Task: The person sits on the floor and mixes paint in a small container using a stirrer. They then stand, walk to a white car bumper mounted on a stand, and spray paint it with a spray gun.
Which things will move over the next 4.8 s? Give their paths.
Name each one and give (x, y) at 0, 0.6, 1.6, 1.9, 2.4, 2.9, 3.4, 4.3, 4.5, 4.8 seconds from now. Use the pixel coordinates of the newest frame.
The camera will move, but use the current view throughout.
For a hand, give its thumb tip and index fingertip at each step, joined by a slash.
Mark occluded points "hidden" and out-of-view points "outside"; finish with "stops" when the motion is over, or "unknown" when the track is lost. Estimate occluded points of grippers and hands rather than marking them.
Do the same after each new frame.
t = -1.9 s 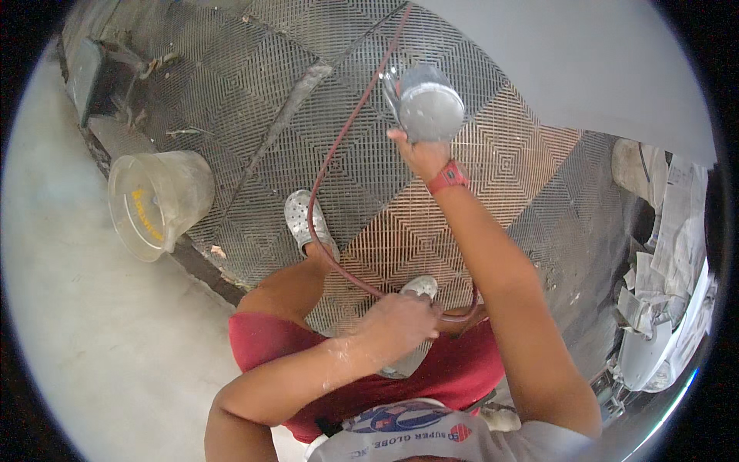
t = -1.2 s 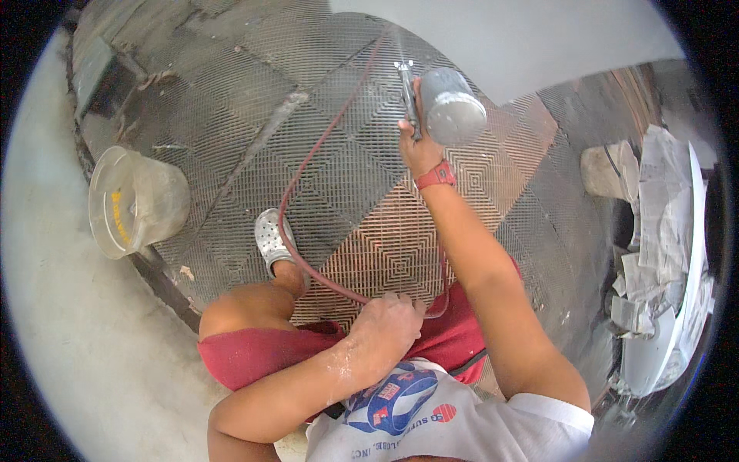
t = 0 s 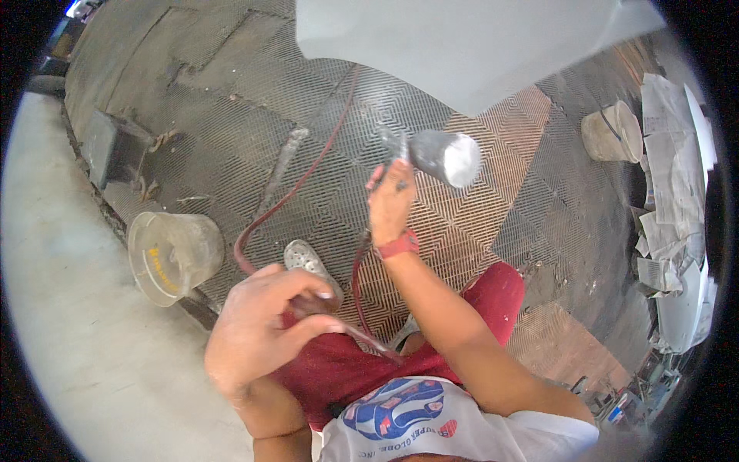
metal spray gun with paint cup: (430, 155) (466, 148) (461, 82) (618, 207) (409, 4) (513, 30) hidden hidden hidden hidden
red air hose: (294, 303) (173, 382) (60, 341) (50, 305) (32, 264) (42, 256) (47, 256) (47, 243) (47, 246) (41, 232)
left hand: (343, 333)/(322, 300) (160, 375)/(151, 358) (46, 319)/(42, 302) (38, 283)/(35, 266) (26, 242)/(24, 231) (37, 236)/(37, 225) (40, 229)/(40, 220) (39, 216)/(42, 212) (39, 216)/(44, 212) (34, 204)/(38, 203)
right hand: (401, 156)/(386, 157) (419, 145)/(394, 164) (377, 53)/(355, 92) (588, 164)/(540, 176) outside/(341, 25) outside/(410, 51) unknown

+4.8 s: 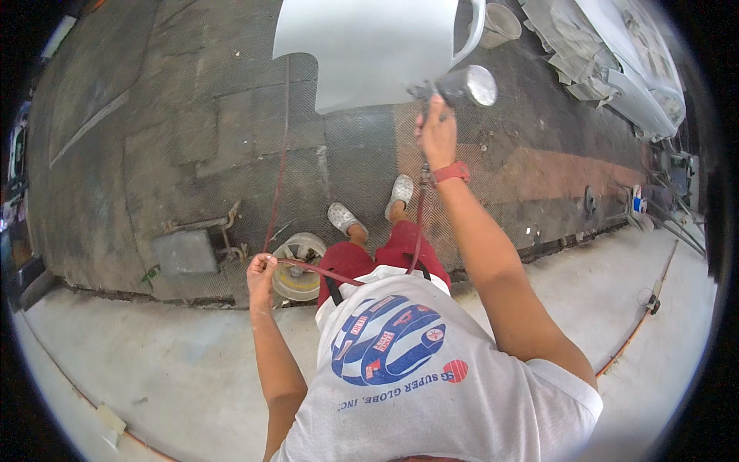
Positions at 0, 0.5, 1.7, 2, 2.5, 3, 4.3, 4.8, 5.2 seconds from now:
metal spray gun with paint cup: (454, 89) (358, 57) outside outside outside outside outside outside (508, 50)
red air hose: (291, 262) (286, 270) (305, 261) (317, 248) (341, 246) (328, 247) (340, 234) (394, 215) (468, 203)
left hand: (276, 257)/(273, 258) (271, 265)/(269, 266) (289, 259)/(286, 259) (299, 247)/(298, 249) (323, 241)/(322, 243) (314, 245)/(313, 246) (324, 238)/(324, 240) (381, 216)/(376, 224) (460, 208)/(449, 218)
right hand: (436, 96)/(421, 105) (343, 72)/(335, 83) outside/(334, 29) outside/(433, 24) outside outside outside outside (515, 82)/(498, 70)

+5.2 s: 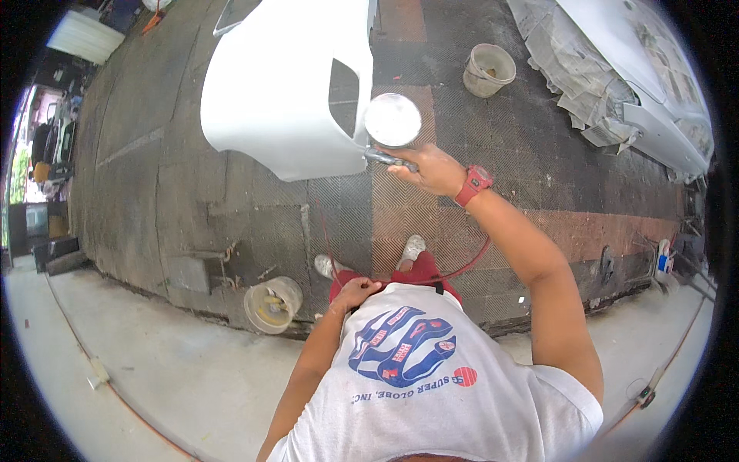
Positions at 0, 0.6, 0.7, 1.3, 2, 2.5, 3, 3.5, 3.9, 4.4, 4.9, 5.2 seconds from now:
metal spray gun with paint cup: (390, 129) (439, 98) (428, 137) (423, 154) (396, 170) (441, 41) (383, 82) (500, 35) (524, 114) (393, 116) (215, 85) (199, 94)
red air hose: (395, 282) (434, 275) (437, 275) (462, 261) (477, 246) (477, 242) (481, 238) (439, 271) (365, 302) (235, 286) (140, 243) (108, 195)
left hand: (380, 286)/(374, 293) (416, 281)/(405, 279) (420, 278)/(408, 276) (452, 264)/(439, 265) (469, 248)/(456, 252) (470, 247)/(457, 251) (469, 246)/(455, 246) (431, 282)/(415, 277) (350, 311)/(337, 311) (220, 298)/(211, 301) (127, 249)/(121, 252) (92, 199)/(88, 202)
right hand: (388, 172)/(384, 155) (429, 134)/(434, 120) (426, 170)/(433, 156) (435, 176)/(429, 160) (414, 184)/(410, 178) (435, 71)/(419, 52) (407, 111)/(387, 105) (486, 44)/(470, 41) (501, 101)/(493, 98) (356, 101)/(369, 97) (192, 88)/(214, 77) (182, 81)/(205, 75)

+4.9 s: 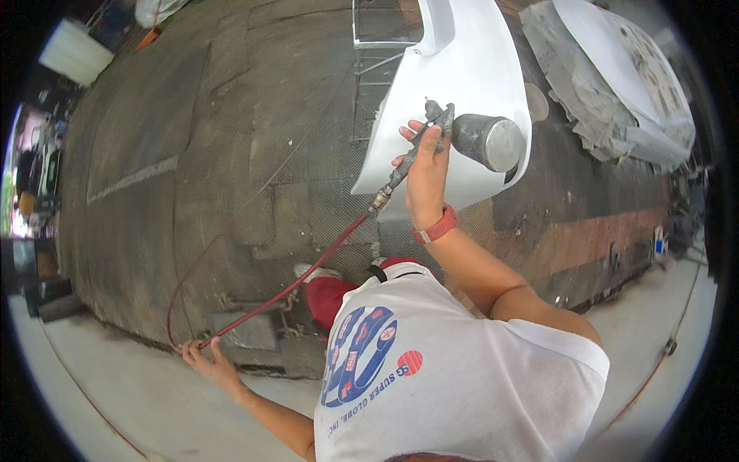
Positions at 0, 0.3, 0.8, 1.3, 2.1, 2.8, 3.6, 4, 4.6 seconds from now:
metal spray gun with paint cup: (468, 134) (431, 135) (421, 140) (434, 128) (375, 253) (473, 16) outside outside outside
red air hose: (231, 326) (155, 257) (161, 143) (242, 95) (301, 71) (312, 50) outside outside (347, 6)
left hand: (214, 337)/(199, 342) (128, 263)/(120, 268) (137, 139)/(123, 139) (223, 84)/(207, 81) (294, 56)/(294, 49) (303, 35)/(298, 33) outside outside outside/(332, 11)
right hand: (441, 128)/(431, 117) (400, 108)/(401, 106) (395, 113)/(416, 116) (413, 104)/(414, 103) (393, 240)/(399, 238) (456, 4)/(455, 23) outside outside outside

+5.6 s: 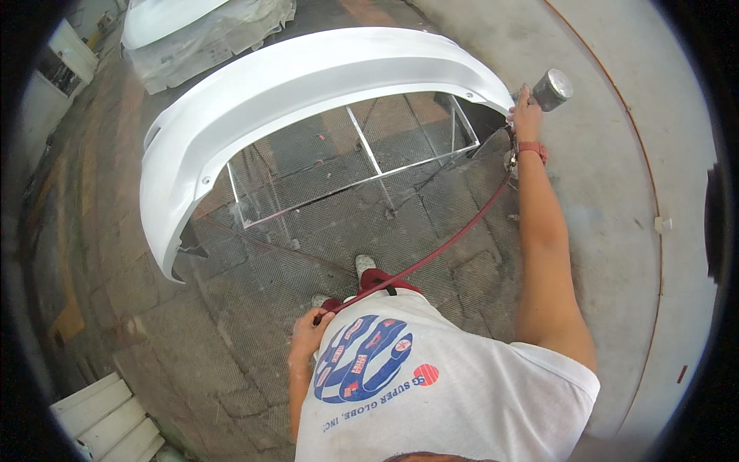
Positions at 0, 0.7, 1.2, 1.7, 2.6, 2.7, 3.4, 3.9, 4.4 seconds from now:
metal spray gun with paint cup: (540, 97) (249, 88) (155, 111) (431, 3) (492, 27) (456, 9) (133, 87) (245, 8) outside
red air hose: (352, 301) (306, 329) (294, 336) (338, 291) (364, 261) (347, 269) (281, 317) (296, 291) (340, 235)
left hand: (331, 315)/(326, 317) (292, 350)/(294, 356) (290, 358)/(295, 361) (320, 308)/(319, 310) (346, 274)/(344, 274) (327, 283)/(327, 284) (272, 341)/(276, 343) (279, 312)/(283, 312) (320, 246)/(320, 248)
right hand: (523, 84)/(515, 99) (232, 120)/(248, 128) (142, 102)/(172, 113) outside/(424, 25) (480, 24)/(486, 43) (442, 8)/(448, 30) (120, 108)/(150, 111) (228, 22)/(253, 35) outside/(442, 12)

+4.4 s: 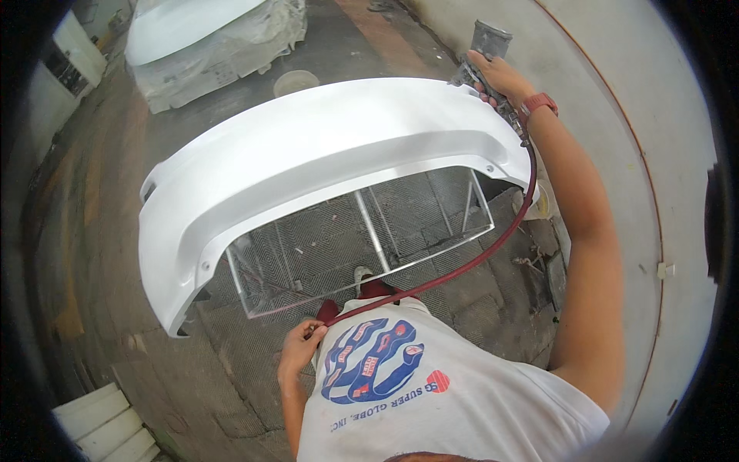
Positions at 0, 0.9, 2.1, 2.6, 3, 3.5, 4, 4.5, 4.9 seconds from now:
metal spray gun with paint cup: (482, 52) (468, 53) (174, 87) (436, 26) (509, 56) (513, 76) (506, 78) (503, 71) (427, 41)
red air hose: (344, 316) (339, 322) (273, 370) (350, 321) (421, 293) (485, 256) (500, 244) (445, 266) (348, 354)
left hand: (325, 329)/(324, 327) (319, 335)/(316, 334) (267, 391)/(271, 390) (333, 338)/(330, 336) (407, 303)/(398, 301) (488, 267)/(473, 260) (504, 258)/(488, 248) (433, 279)/(420, 271) (339, 376)/(329, 369)
right hand: (468, 52)/(475, 74) (453, 54)/(459, 76) (155, 105)/(179, 113) (418, 34)/(427, 55) (497, 58)/(502, 79) (506, 92)/(506, 95) (500, 95)/(501, 95) (496, 76)/(495, 83) (412, 42)/(417, 57)

